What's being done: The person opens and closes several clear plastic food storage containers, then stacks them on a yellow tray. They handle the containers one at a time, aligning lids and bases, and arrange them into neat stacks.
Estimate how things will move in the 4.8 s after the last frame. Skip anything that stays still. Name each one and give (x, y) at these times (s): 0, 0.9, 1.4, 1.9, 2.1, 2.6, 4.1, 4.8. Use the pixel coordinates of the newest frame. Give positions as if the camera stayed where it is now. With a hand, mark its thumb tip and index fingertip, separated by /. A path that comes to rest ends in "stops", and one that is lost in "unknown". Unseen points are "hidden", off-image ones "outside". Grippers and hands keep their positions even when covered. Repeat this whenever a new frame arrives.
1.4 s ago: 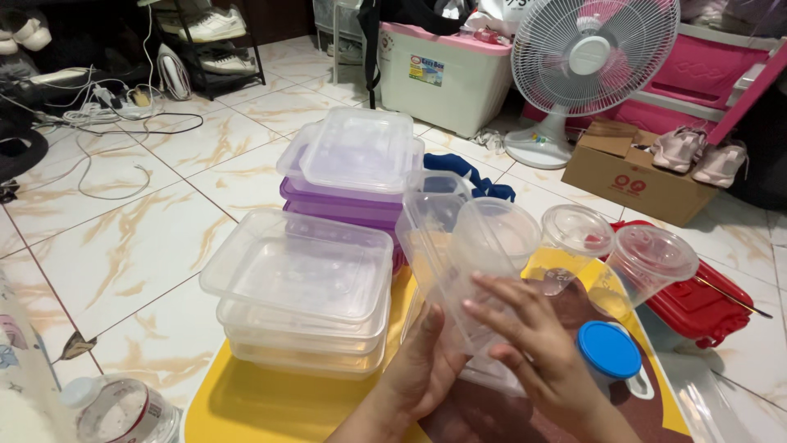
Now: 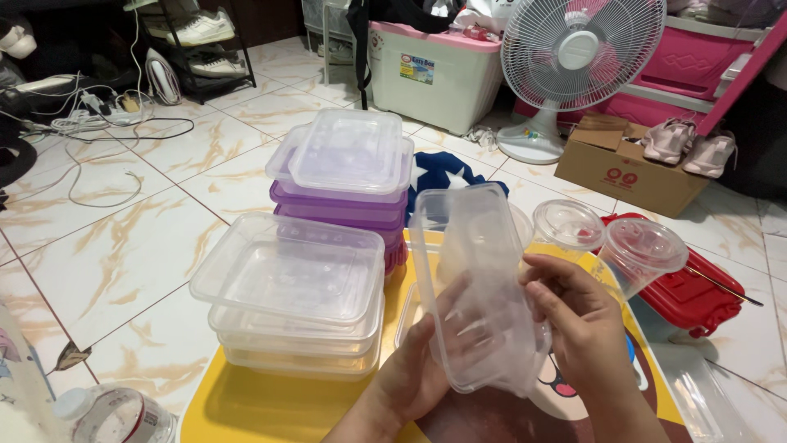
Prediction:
clear rectangular plastic container: (480, 289) (476, 294) (457, 287) (433, 255) (293, 250) (286, 261) stops
clear rectangular plastic container: (416, 322) (416, 322) (416, 322) (416, 322) (416, 322) (416, 322) (474, 289) (489, 320)
left hand: (425, 311)/(472, 273) (472, 344)/(477, 282) (440, 325)/(460, 274) (445, 315)/(468, 277) (441, 308)/(473, 285) (441, 305)/(471, 288) (474, 329)/(461, 321) (429, 290)/(496, 310)
right hand: (534, 292)/(530, 263) (509, 301)/(499, 274) (491, 362)/(490, 296) (503, 322)/(526, 273) (386, 306)/(370, 267) (393, 282)/(375, 277) (497, 311)/(504, 306) (403, 202)/(399, 184)

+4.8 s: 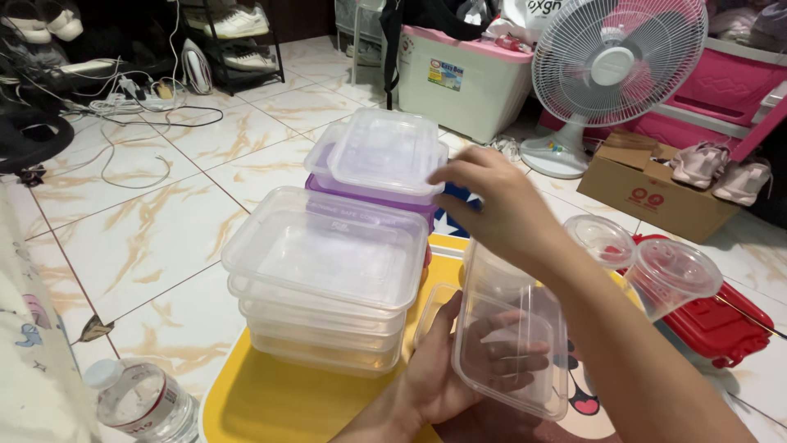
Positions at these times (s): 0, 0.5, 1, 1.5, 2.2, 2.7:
clear rectangular plastic container: (512, 326) (503, 321) (502, 317) (497, 309) (491, 300) (483, 299)
clear rectangular plastic lid: (386, 149) (382, 147) (408, 104) (594, 190) (621, 213) (600, 220)
left hand: (452, 291)/(519, 316) (445, 288)/(514, 311) (440, 288)/(513, 311) (434, 285)/(512, 297) (427, 282)/(504, 281) (417, 284)/(494, 275)
right hand: (437, 202)/(434, 184) (425, 183)/(420, 177) (465, 134)/(472, 130) (649, 247)/(674, 221) (647, 278)/(647, 264) (633, 285)/(631, 271)

